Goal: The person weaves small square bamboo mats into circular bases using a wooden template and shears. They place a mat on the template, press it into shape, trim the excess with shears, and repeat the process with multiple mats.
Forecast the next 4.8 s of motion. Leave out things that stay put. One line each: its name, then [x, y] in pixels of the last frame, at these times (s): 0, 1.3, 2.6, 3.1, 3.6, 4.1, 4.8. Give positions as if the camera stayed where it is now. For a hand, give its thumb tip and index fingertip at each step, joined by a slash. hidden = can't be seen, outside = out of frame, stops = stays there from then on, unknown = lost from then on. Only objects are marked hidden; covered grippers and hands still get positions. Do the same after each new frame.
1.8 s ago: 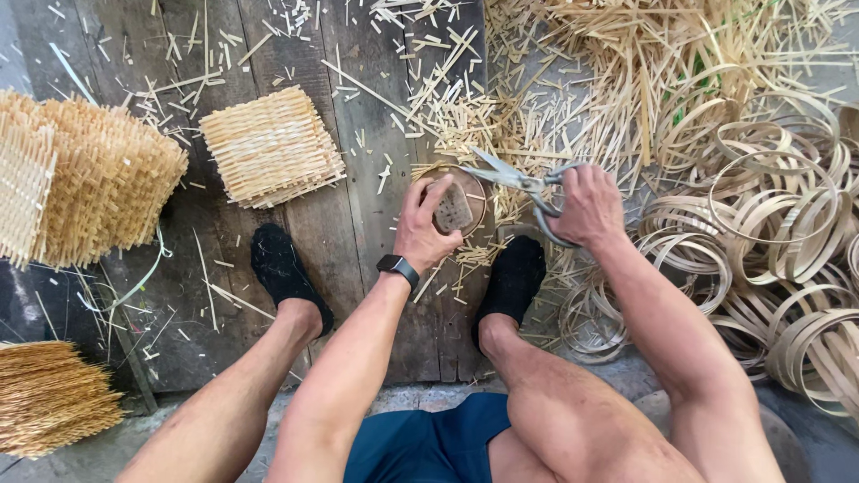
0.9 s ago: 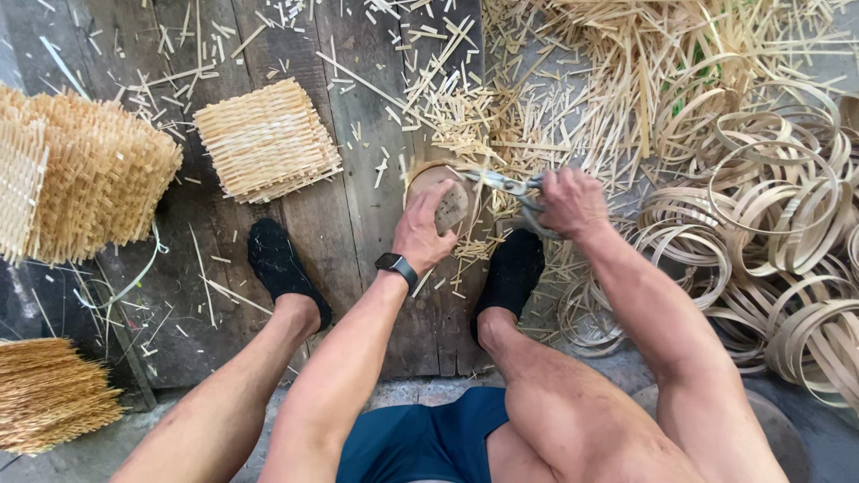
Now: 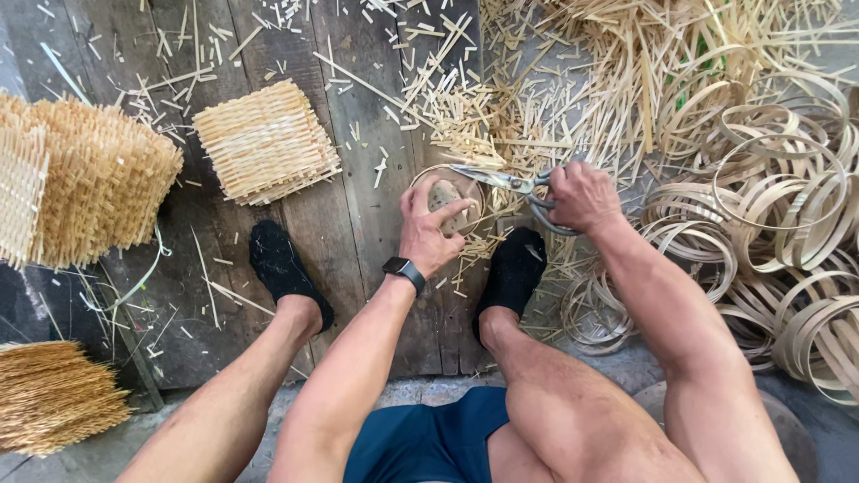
grey metal shears: [523, 185] [533, 175] [575, 141] stops
round wooden template with block handle: [447, 203] [447, 204] [449, 211] [460, 212] [471, 218] [498, 219] [430, 210]
round woven bamboo base with rim: [444, 201] [445, 202] [450, 211] [452, 206] [454, 204] outside hidden
left hand: [454, 237]/[467, 206] [445, 230]/[439, 183] [423, 224]/[432, 225] [425, 223]/[421, 205] [434, 194]/[441, 184] [294, 75]/[318, 85] [348, 188]/[329, 160]
right hand: [536, 199]/[565, 187] [549, 193]/[576, 186] [478, 217]/[479, 221] [481, 205]/[486, 199] [469, 223]/[477, 211] [506, 224]/[498, 219] [457, 216]/[451, 201]

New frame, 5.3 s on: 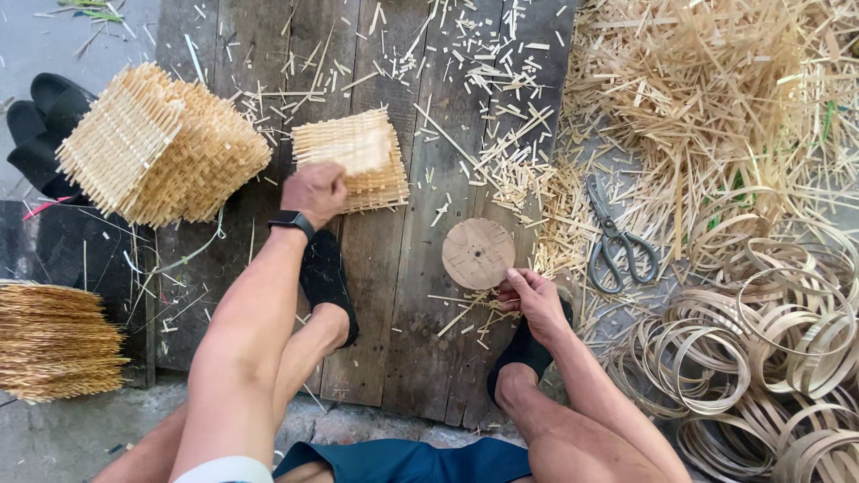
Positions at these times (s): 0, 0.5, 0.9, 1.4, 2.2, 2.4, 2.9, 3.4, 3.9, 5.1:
woven bamboo mat: [342, 145] [486, 259] [478, 253] [477, 252] [483, 250] [485, 251] [489, 260] stops
thin bamboo ring: hidden hidden hidden hidden hidden hidden [815, 342] [570, 339] [536, 392] [508, 306]
left hand: [336, 176]/[339, 183] [468, 309]/[487, 290] [446, 252]/[442, 242] [439, 250]/[439, 242] [442, 249]/[439, 242] [442, 249]/[437, 240] [413, 235]/[401, 222] [557, 260]/[578, 251] [515, 260]/[521, 329] [489, 242]/[469, 258]
right hand: [512, 272]/[502, 279] [518, 262]/[520, 250] [511, 256]/[516, 251] [513, 262]/[519, 245] [514, 261]/[525, 247] [513, 259]/[525, 245] [778, 346]/[799, 338] [593, 387]/[601, 372] [526, 345]/[534, 335] [565, 261]/[574, 301]

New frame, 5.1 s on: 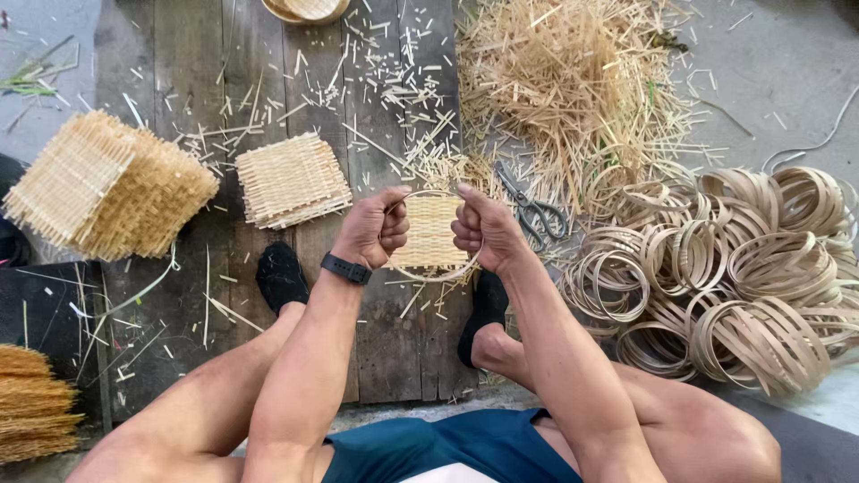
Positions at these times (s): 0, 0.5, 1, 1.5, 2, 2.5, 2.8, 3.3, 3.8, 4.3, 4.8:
woven bamboo mat: [431, 231] [431, 231] [431, 231] [431, 231] [431, 231] [431, 231] [422, 210] [420, 213] [416, 218] [415, 218] [413, 226]
thin bamboo ring: [431, 236] [417, 224] [415, 225] [415, 224] [416, 225] [414, 229] [418, 216] [419, 216] [417, 221] [415, 222] [412, 229]
left hand: [403, 188]/[390, 204] [381, 206]/[380, 205] [384, 224]/[379, 217] [381, 227]/[375, 220] [383, 229]/[376, 222] [384, 228]/[379, 226] [414, 190]/[413, 183] [413, 188]/[413, 184] [405, 187]/[408, 189] [401, 189]/[406, 189] [401, 198]/[399, 196]
right hand: [463, 185]/[479, 216] [450, 213]/[453, 213] [447, 220]/[453, 213] [448, 218]/[451, 215] [447, 217]/[450, 214] [445, 224]/[449, 219] [423, 248]/[424, 264] [420, 242]/[419, 251] [422, 191]/[420, 190] [439, 192]/[442, 189] [437, 208]/[438, 207]

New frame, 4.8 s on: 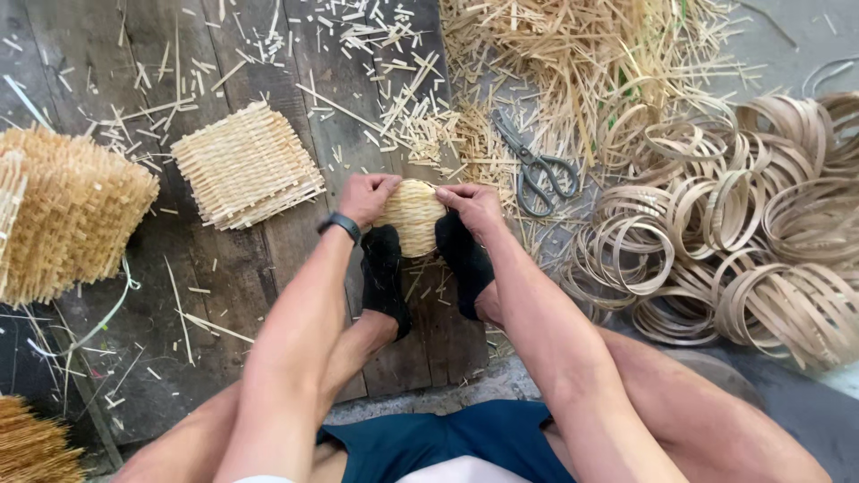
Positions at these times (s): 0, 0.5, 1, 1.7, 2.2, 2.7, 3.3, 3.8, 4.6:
grey metal shears: [528, 157] [528, 157] [521, 159] [509, 197] [492, 188] [492, 182] [497, 183] [502, 183] [497, 188]
round wooden template with block handle: hidden [423, 169] [421, 219] [427, 188] [432, 192] [442, 195] [440, 200] [441, 204] [439, 207]
woven bamboo mat: [413, 216] [437, 179] [420, 222] [427, 185] [431, 187] [440, 192] [437, 198] [437, 202] [435, 205]
thin bamboo ring: [413, 217] [436, 178] [419, 223] [426, 188] [431, 192] [439, 195] [436, 199] [437, 204] [435, 206]
left hand: [397, 182]/[395, 179] [416, 202]/[417, 198] [444, 235]/[427, 188] [452, 194]/[410, 170] [454, 199]/[419, 171] [455, 210]/[443, 168] [460, 217]/[458, 175] [446, 231]/[468, 196] [445, 229]/[445, 182]
right hand: [439, 193]/[441, 189] [604, 124]/[610, 126] [532, 199]/[548, 177] [505, 221]/[530, 208] [504, 205]/[526, 192] [511, 196]/[531, 185] [525, 188]/[534, 181] stops

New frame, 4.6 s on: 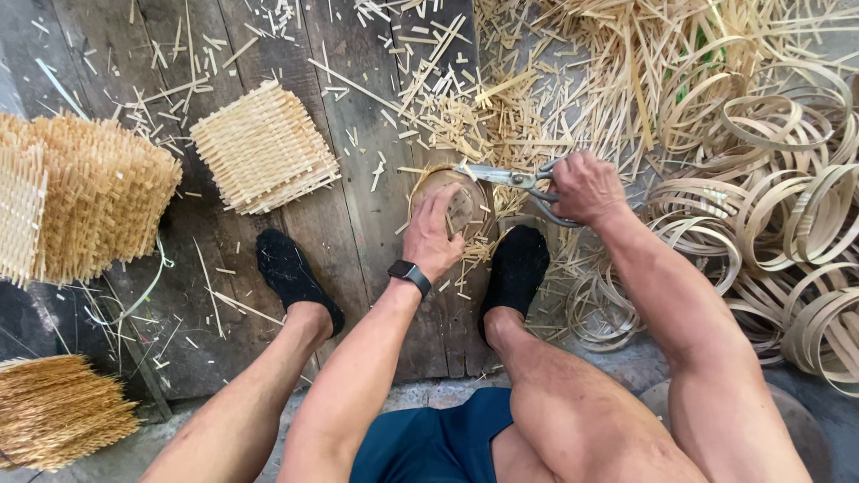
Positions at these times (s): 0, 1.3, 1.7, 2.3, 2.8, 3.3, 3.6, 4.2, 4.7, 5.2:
grey metal shears: [522, 180] [511, 180] [575, 122] [576, 129] stops
round wooden template with block handle: [451, 204] [453, 209] [448, 213] [463, 215] [453, 214] [454, 218] [474, 229] [506, 224] [506, 230] [476, 223]
woven bamboo mat: [447, 203] [449, 210] [450, 210] [463, 216] [453, 215] [447, 214] [455, 217] [426, 220] [351, 68] outside
thin bamboo ring: [447, 203] [449, 210] [450, 210] [463, 216] [453, 215] [447, 214] [455, 217] [426, 220] [351, 68] outside
left hand: [454, 232]/[454, 183] [449, 245]/[475, 227] [424, 187]/[410, 180] [438, 189]/[433, 190] [428, 226]/[438, 224] [427, 225]/[424, 210] [433, 216]/[438, 206] [387, 207]/[399, 209] [313, 73]/[316, 75] [455, 214]/[458, 221]
right hand: [550, 184]/[567, 175] [534, 192]/[560, 182] [569, 177]/[587, 151] [489, 192]/[496, 195] [484, 219]/[490, 220] [491, 206]/[498, 201] [467, 224]/[483, 211] [523, 219]/[509, 212] [527, 224]/[508, 222] [507, 221]/[488, 204]

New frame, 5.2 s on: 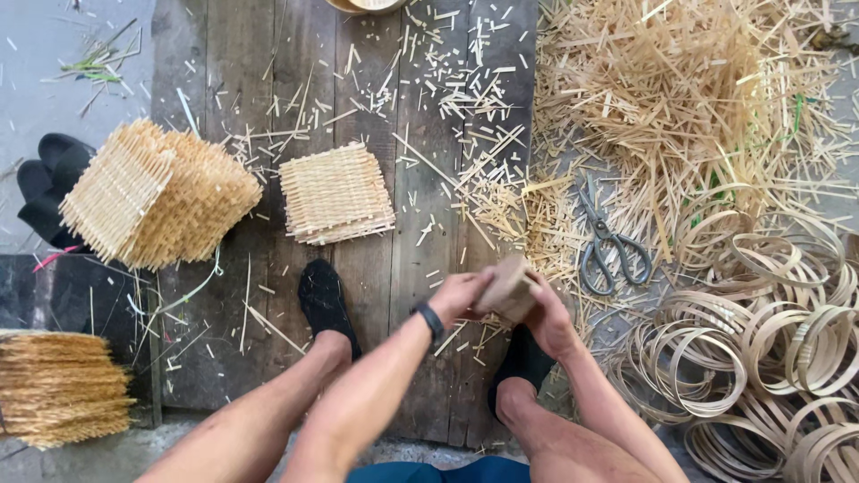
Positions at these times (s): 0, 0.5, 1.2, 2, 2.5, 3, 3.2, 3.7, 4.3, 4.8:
round wooden template with block handle: [506, 287] [466, 259] [472, 253] hidden hidden hidden hidden hidden hidden hidden
woven bamboo mat: [336, 190] [336, 190] [319, 161] [470, 258] [474, 256] [471, 252] [472, 260] stops
thin bamboo ring: hidden hidden hidden hidden hidden hidden hidden [835, 339] [636, 330] [510, 387]
left hand: [486, 276]/[487, 284] [346, 218]/[341, 188] [307, 186]/[314, 182] [439, 255]/[432, 245] [441, 263]/[413, 256] [462, 294]/[456, 293] [462, 295]/[457, 289] [489, 324]/[487, 317] [606, 343]/[616, 316] [465, 249]/[470, 321]
right hand: [537, 289]/[520, 272] [500, 278]/[496, 277] [519, 278]/[515, 275] [502, 264]/[508, 257] [506, 262]/[515, 254] [501, 258]/[511, 250] [530, 259]/[546, 248] [799, 353]/[828, 351] [674, 357]/[667, 329] [497, 332]/[479, 320]

